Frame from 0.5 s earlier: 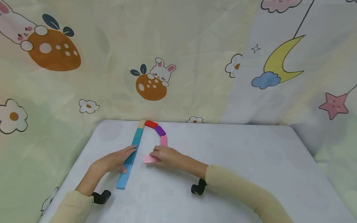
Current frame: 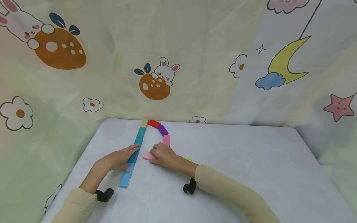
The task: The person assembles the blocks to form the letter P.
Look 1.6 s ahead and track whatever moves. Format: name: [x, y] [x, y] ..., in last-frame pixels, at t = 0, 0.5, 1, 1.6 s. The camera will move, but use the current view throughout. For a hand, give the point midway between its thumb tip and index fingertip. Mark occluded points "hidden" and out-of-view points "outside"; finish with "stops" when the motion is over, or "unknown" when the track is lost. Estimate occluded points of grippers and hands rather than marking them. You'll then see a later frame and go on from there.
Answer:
small green square block: [189, 160] [187, 162] [183, 165] [140, 151]
right hand: [150, 159] [189, 166] [183, 168] [139, 154]

